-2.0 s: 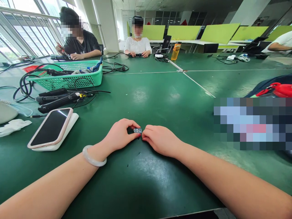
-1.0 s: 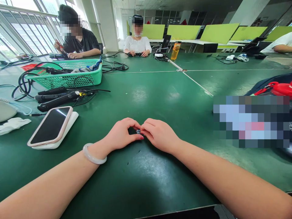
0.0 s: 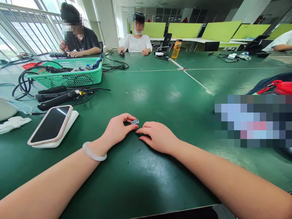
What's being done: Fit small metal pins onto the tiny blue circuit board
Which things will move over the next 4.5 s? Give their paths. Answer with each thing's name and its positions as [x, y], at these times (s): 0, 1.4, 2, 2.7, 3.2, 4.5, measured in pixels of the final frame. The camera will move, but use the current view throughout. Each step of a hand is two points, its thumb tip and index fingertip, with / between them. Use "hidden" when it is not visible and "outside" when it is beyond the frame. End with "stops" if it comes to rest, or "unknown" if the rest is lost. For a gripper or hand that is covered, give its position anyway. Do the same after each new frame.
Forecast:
tiny blue circuit board: [135, 122] [139, 125] [140, 129] [140, 130] [140, 127] hidden
left hand: [137, 126]/[136, 121] [141, 130]/[140, 124] [143, 135]/[141, 128] [143, 136]/[141, 130] [142, 132]/[141, 126] unknown
right hand: [140, 138]/[138, 136] [148, 126]/[143, 126] [150, 129]/[149, 133] [144, 128]/[144, 131] [144, 129]/[144, 126] [149, 124]/[151, 127]

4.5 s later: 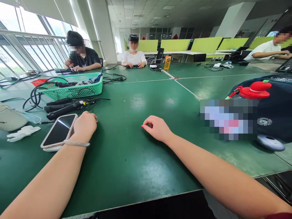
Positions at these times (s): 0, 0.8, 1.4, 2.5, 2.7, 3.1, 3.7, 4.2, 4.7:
right hand: [143, 126]/[145, 129] [144, 126]/[145, 129] [142, 129]/[143, 131] [146, 125]/[141, 122] [142, 132]/[138, 127] [139, 130]/[140, 131] stops

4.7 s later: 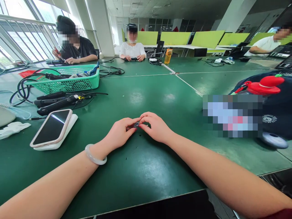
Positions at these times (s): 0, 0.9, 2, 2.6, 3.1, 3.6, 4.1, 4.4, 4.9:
tiny blue circuit board: [136, 125] [133, 125] [133, 126] [135, 128] stops
left hand: [136, 129]/[142, 120] [134, 128]/[138, 119] [136, 129]/[140, 124] [138, 131]/[138, 126] [140, 134]/[137, 130] stops
right hand: [140, 125]/[139, 126] [149, 120]/[149, 119] [150, 129]/[148, 133] [147, 131]/[148, 134] [144, 127]/[145, 130] [141, 128]/[140, 132] stops

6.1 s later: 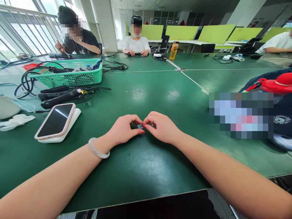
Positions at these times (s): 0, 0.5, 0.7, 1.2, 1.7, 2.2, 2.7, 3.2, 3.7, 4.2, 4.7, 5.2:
left hand: [144, 131]/[142, 126] [144, 131]/[143, 126] [144, 131]/[143, 126] [145, 131]/[142, 126] [145, 131]/[143, 126] [145, 130]/[142, 126] [140, 126]/[138, 123] [144, 128]/[139, 124] [144, 126]/[141, 121] [144, 126]/[142, 120] [145, 130]/[143, 124] [146, 132]/[143, 126]
right hand: [145, 125]/[144, 127] [146, 125]/[144, 127] [145, 126]/[143, 128] [145, 125]/[142, 126] [147, 124]/[142, 126] [147, 125]/[140, 126] [144, 133]/[144, 133] [145, 124]/[146, 126] [145, 123]/[143, 124] [151, 123]/[155, 122] [153, 122]/[153, 125] [146, 124]/[145, 127]

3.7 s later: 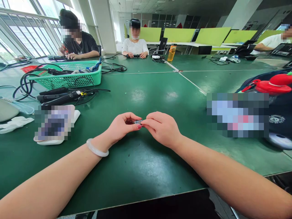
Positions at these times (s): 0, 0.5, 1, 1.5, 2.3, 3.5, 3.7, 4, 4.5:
right hand: [144, 123]/[142, 125] [151, 123]/[154, 123] [152, 122]/[152, 125] [146, 125]/[144, 128] [144, 126]/[145, 124] [146, 126]/[144, 127] stops

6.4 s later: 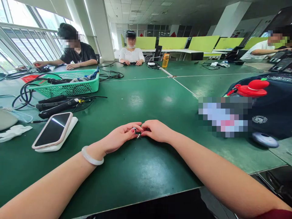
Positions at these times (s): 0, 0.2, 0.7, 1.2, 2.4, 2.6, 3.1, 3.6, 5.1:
tiny blue circuit board: [136, 131] [133, 126] [132, 127] [136, 129] [135, 129] [134, 130] [132, 127] [129, 127] [133, 129]
left hand: [138, 129]/[143, 131] [135, 126]/[140, 126] [135, 129]/[138, 122] [137, 133]/[141, 126] [137, 134]/[141, 122] [136, 134]/[141, 122] [135, 131]/[138, 125] [134, 129]/[136, 126] [134, 133]/[134, 128]
right hand: [142, 134]/[143, 134] [143, 129]/[145, 131] [142, 128]/[142, 127] [139, 132]/[140, 129] [138, 129]/[139, 131] [137, 132]/[138, 132] [140, 136]/[143, 138] [139, 136]/[140, 136] [142, 137]/[143, 139]

